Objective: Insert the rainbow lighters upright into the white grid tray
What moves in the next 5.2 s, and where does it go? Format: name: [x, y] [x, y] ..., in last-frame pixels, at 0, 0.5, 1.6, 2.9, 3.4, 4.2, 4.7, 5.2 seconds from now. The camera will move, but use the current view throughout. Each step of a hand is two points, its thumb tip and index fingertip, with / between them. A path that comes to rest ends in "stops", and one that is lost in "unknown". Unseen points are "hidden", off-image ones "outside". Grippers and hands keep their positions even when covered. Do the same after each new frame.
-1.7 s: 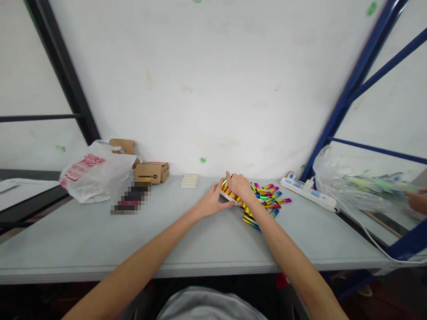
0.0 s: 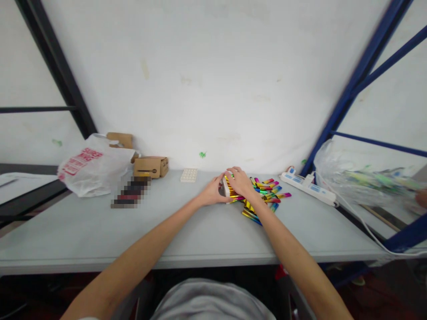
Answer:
bunch of rainbow lighters: [236, 189] [238, 192] [243, 191] [238, 191] [239, 191] [245, 190] [245, 190] [239, 190]
right hand: [227, 173]/[227, 171] [229, 179]/[225, 178] [242, 180]/[240, 184] [229, 183]/[224, 178] [234, 184]/[227, 180] [249, 183]/[242, 183] [251, 183]/[243, 182] [234, 181]/[229, 176]

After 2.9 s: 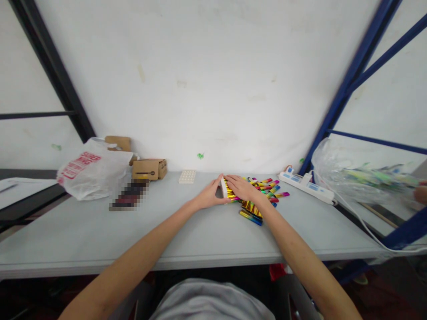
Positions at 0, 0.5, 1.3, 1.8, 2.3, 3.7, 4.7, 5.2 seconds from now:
right hand: [227, 183]/[222, 178] [232, 185]/[226, 180] [247, 183]/[241, 184] [249, 183]/[241, 182] [232, 182]/[227, 176] [226, 187]/[221, 181] [232, 186]/[229, 181] [241, 184]/[236, 181]

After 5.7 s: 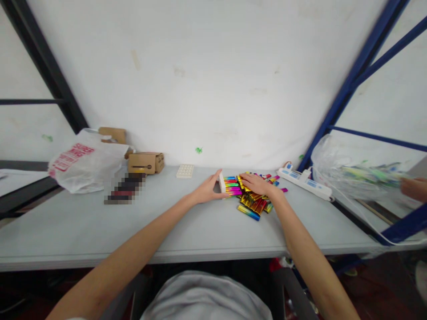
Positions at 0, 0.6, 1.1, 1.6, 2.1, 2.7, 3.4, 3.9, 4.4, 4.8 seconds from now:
right hand: [242, 181]/[238, 177] [241, 178]/[238, 178] [239, 177]/[237, 179] [226, 183]/[219, 177] [224, 184]/[220, 178] [231, 184]/[227, 179] [241, 182]/[235, 179] [232, 181]/[227, 175] [225, 190]/[218, 183] [225, 190]/[220, 187]

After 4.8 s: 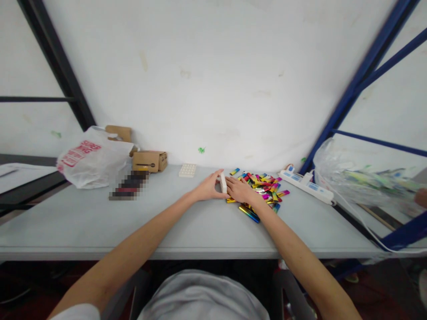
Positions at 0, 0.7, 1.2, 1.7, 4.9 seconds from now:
white grid tray: [223, 184] [223, 184] [214, 180] [210, 176] [212, 169]
left hand: [228, 198]/[224, 170] [228, 198]/[225, 169] [219, 194]/[216, 166] [218, 189]/[208, 163] [203, 174]/[202, 169]
right hand: [226, 190]/[221, 187] [226, 191]/[221, 187] [227, 189]/[222, 185] [226, 187]/[222, 182] [236, 180]/[235, 179]

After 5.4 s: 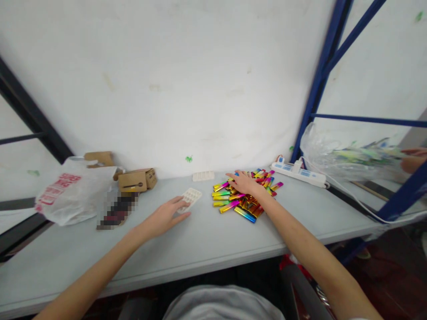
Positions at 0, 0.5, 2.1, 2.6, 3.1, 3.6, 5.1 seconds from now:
white grid tray: [189, 198] [203, 194] [213, 198] stops
magenta and gold rainbow lighter: hidden hidden [224, 176] [227, 179] [215, 183] [206, 189] [203, 188]
left hand: [190, 213]/[189, 207] [203, 201]/[200, 199] [208, 211]/[206, 194] stops

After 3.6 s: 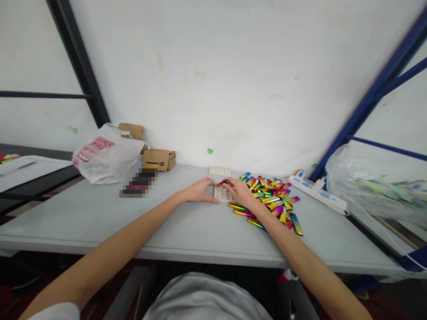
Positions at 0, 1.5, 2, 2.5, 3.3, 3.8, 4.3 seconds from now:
right hand: [223, 184]/[221, 184] [242, 182]/[240, 188] [243, 183]/[233, 180] [238, 183]/[236, 181] [235, 173]/[236, 182] [229, 181]/[238, 189] [227, 178]/[230, 187]

